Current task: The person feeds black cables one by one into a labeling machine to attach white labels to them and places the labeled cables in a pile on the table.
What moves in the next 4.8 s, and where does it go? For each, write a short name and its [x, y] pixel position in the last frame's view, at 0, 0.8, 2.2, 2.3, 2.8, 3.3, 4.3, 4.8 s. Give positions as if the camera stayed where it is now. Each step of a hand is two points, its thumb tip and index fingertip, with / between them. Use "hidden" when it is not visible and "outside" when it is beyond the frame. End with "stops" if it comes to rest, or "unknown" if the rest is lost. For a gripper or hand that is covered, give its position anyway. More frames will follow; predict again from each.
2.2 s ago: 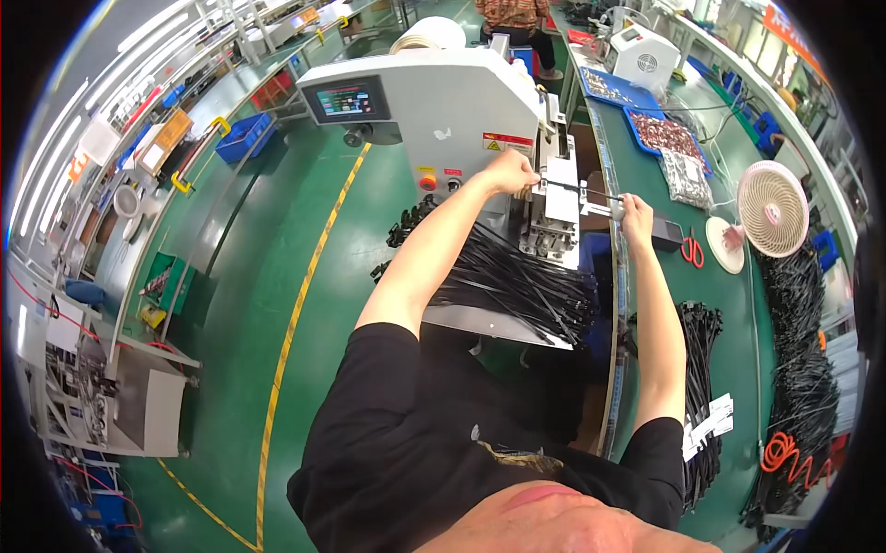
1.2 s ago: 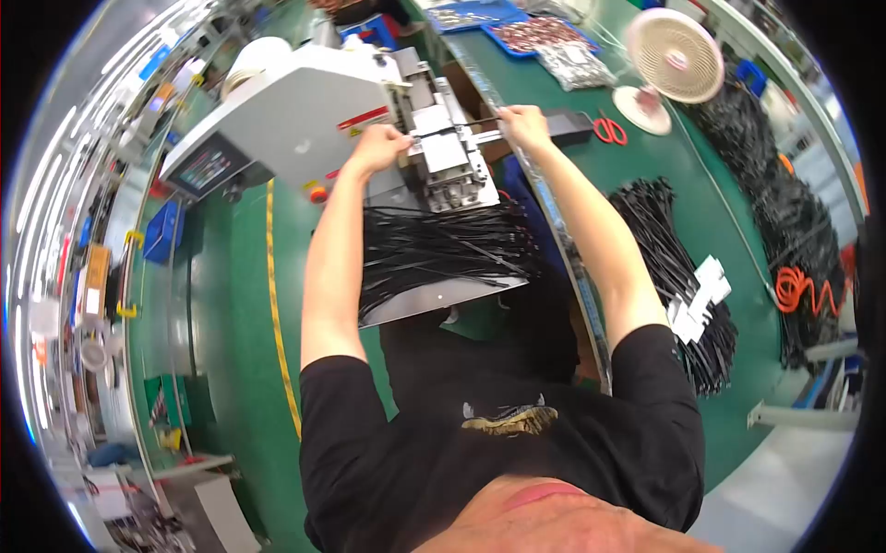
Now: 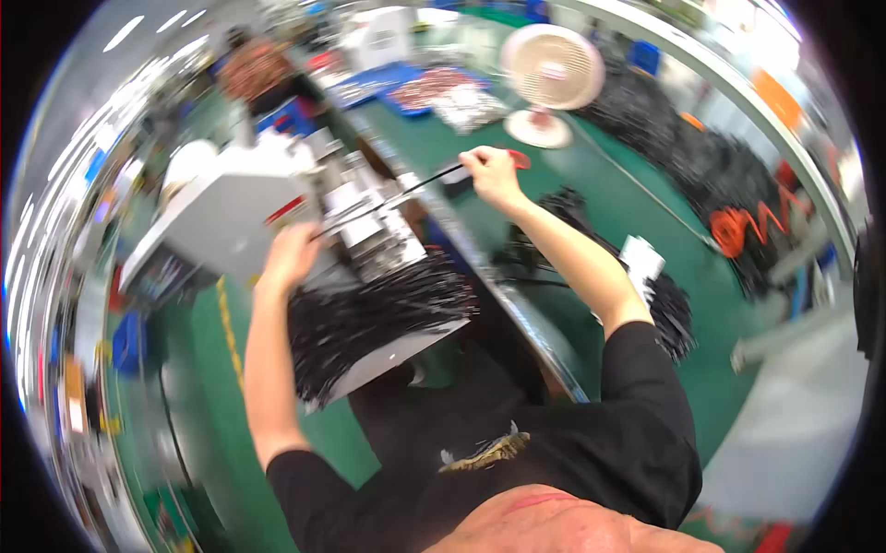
black cable tie: hidden hidden hidden [355, 295] [317, 269] [342, 271] [338, 202] [345, 209]
left hand: [318, 240]/[316, 235] [511, 276]/[524, 250] [311, 296]/[308, 290] [307, 296]/[306, 292] [260, 291]/[257, 286] [310, 297]/[308, 299] [314, 230]/[308, 227] [323, 219]/[320, 225]
right hand: [462, 154]/[467, 158] [700, 317]/[709, 312] [371, 340]/[373, 328] [377, 337]/[378, 324] [355, 274]/[366, 274] [434, 228]/[439, 226] [409, 160]/[403, 156] [408, 171]/[408, 175]

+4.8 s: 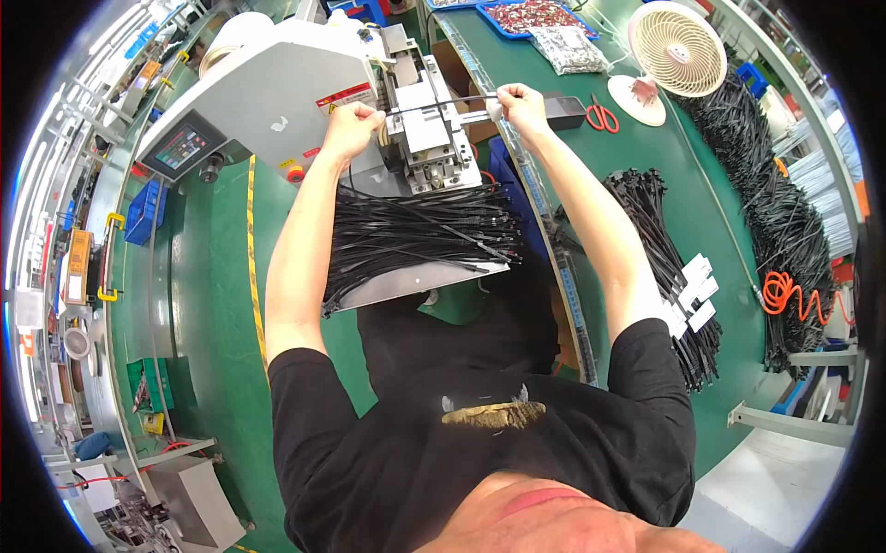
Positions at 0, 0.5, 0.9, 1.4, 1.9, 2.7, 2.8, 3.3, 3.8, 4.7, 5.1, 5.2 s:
right hand: [497, 89]/[495, 94] [496, 91]/[493, 94] [494, 92]/[492, 94] [494, 92]/[492, 93] [470, 96]/[469, 89] [493, 86]/[501, 85] [486, 94]/[493, 97] [486, 94]/[488, 97] [484, 93]/[488, 100] [465, 107]/[455, 99] [464, 113]/[445, 97] [446, 124]/[438, 101]

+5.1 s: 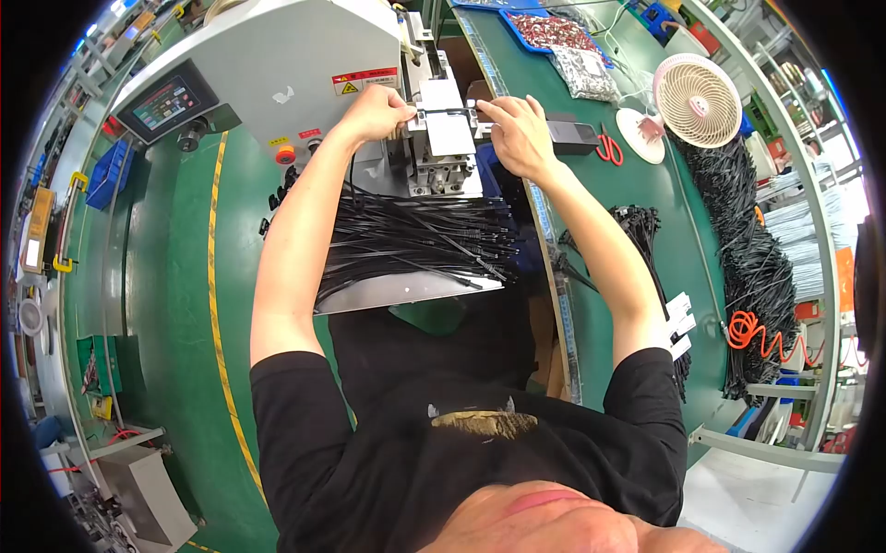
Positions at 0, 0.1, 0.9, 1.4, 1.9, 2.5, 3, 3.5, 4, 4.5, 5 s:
black cable tie: [436, 111] [435, 111] [437, 111] [436, 112] [442, 109] [664, 265] hidden hidden hidden hidden hidden
black cable tie: hidden hidden hidden hidden hidden hidden hidden hidden [427, 207] [395, 199] [392, 146]
left hand: [413, 110]/[404, 118] [412, 110]/[404, 118] [411, 110]/[403, 119] [414, 115]/[406, 124] [413, 111]/[403, 116] [625, 223]/[638, 223] [341, 245]/[351, 220] [344, 243]/[344, 232] [369, 220]/[367, 215] [329, 156]/[323, 153] [296, 165]/[298, 164]
right hand: [496, 124]/[480, 102] [477, 132]/[472, 106] [518, 104]/[511, 111] [517, 108]/[509, 112] [516, 100]/[512, 100] [719, 346]/[712, 345] [671, 319]/[689, 309] [696, 457]/[694, 440] [386, 249]/[384, 222] [408, 212]/[408, 203] [498, 148]/[500, 141]

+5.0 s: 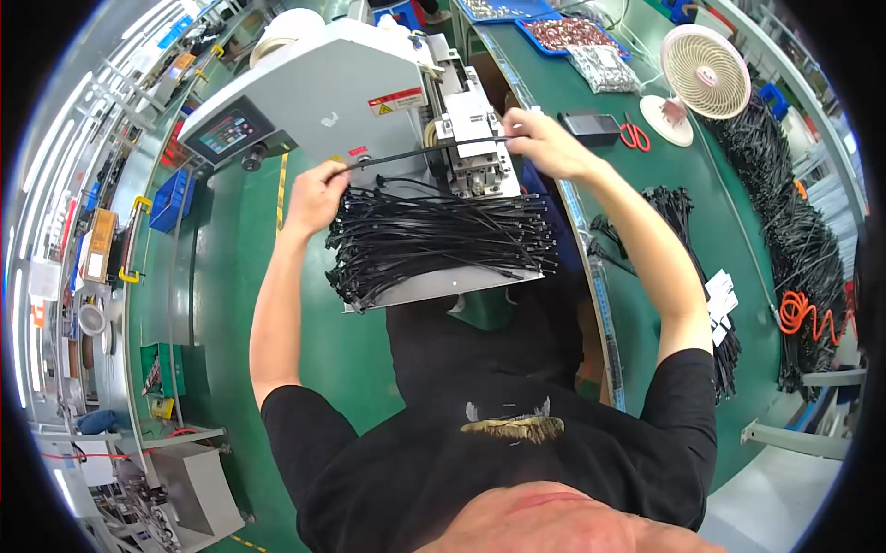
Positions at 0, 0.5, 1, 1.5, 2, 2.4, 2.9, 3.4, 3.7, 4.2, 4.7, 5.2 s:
black cable tie: [419, 151] [438, 93] [475, 105] [460, 117] [451, 122] [462, 120] [456, 119] [458, 120] [463, 119] stops
left hand: [344, 174]/[346, 173] [411, 135]/[421, 135] [432, 128]/[434, 115] [428, 127]/[420, 131] [424, 128]/[415, 132] [438, 123]/[433, 125] stops
right hand: [507, 142]/[510, 136] [551, 99]/[559, 99] [576, 87]/[580, 87] [540, 104]/[539, 107] [536, 105]/[536, 108] [534, 103]/[530, 103] [526, 103]/[526, 88] [508, 112]/[505, 105] [536, 104]/[545, 96] [534, 104]/[528, 109] [535, 109]/[530, 113] [539, 101]/[536, 106]

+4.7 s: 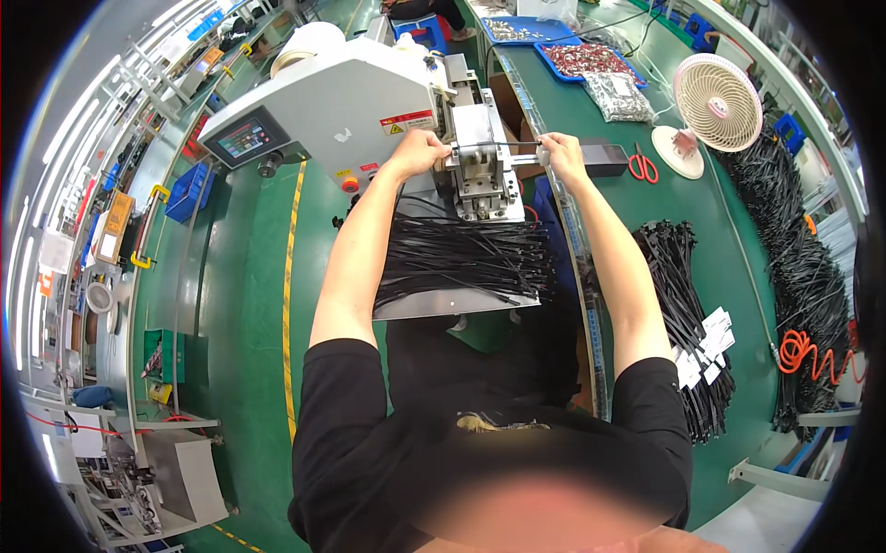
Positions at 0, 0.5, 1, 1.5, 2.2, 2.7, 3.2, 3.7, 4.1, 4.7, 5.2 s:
black cable tie: [473, 145] [475, 143] [586, 206] hidden hidden hidden hidden hidden hidden hidden hidden
black cable tie: hidden hidden hidden hidden [423, 216] [424, 189] [436, 165] [468, 137] stops
left hand: [451, 149]/[442, 156] [452, 146]/[443, 151] [526, 190]/[530, 186] [474, 245]/[481, 225] [397, 220]/[401, 214] [384, 194]/[388, 192] [397, 182]/[395, 176] [439, 139]/[432, 139] [441, 148]/[432, 153] [434, 150]/[427, 153] [447, 146]/[438, 152]
right hand: [543, 137]/[538, 141] [546, 130]/[544, 134] [702, 258]/[696, 268] [754, 386]/[778, 394] [445, 229]/[450, 221] [518, 185]/[526, 183] [538, 156]/[542, 150] [556, 126]/[554, 129] [551, 133]/[551, 137] [544, 133]/[548, 136] [541, 133]/[539, 135]

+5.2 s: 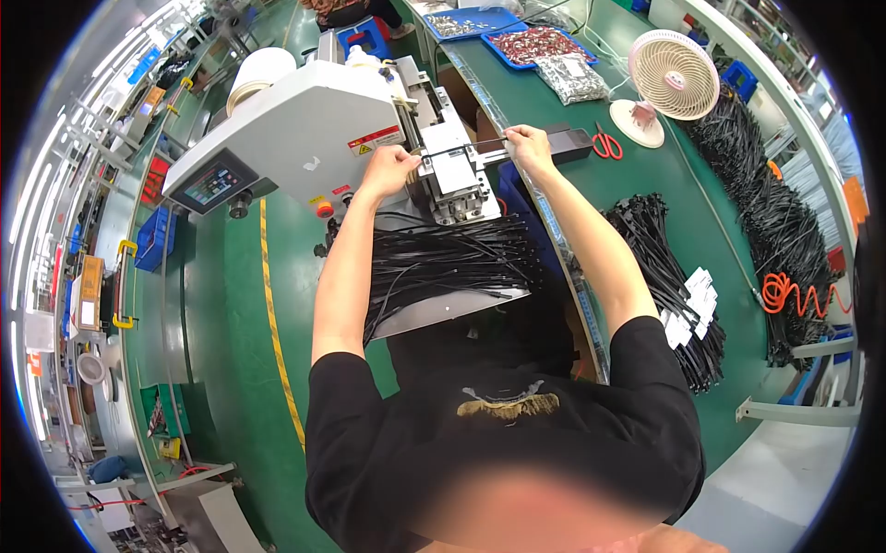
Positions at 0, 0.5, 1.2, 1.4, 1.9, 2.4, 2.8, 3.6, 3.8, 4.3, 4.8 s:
black cable tie: [440, 152] [439, 153] [440, 152] [440, 154] [442, 154] [469, 171] [633, 229] hidden hidden hidden hidden
black cable tie: hidden hidden hidden hidden hidden hidden hidden hidden hidden [390, 241] [380, 213]
left hand: [418, 159]/[409, 166] [418, 161]/[409, 167] [420, 158]/[415, 162] [419, 159]/[413, 164] [421, 161]/[416, 164] [396, 191]/[402, 185] [592, 218]/[597, 200] [388, 277]/[384, 270] [396, 266]/[392, 261] [361, 253]/[355, 244] [351, 237]/[349, 225]
right hand: [508, 131]/[506, 133] [505, 131]/[506, 135] [506, 131]/[503, 138] [508, 130]/[504, 136] [508, 132]/[505, 138] [618, 162]/[611, 170] [728, 310]/[721, 313] [522, 246]/[525, 225] [432, 269]/[424, 244] [462, 224]/[474, 221] [496, 183]/[497, 183]

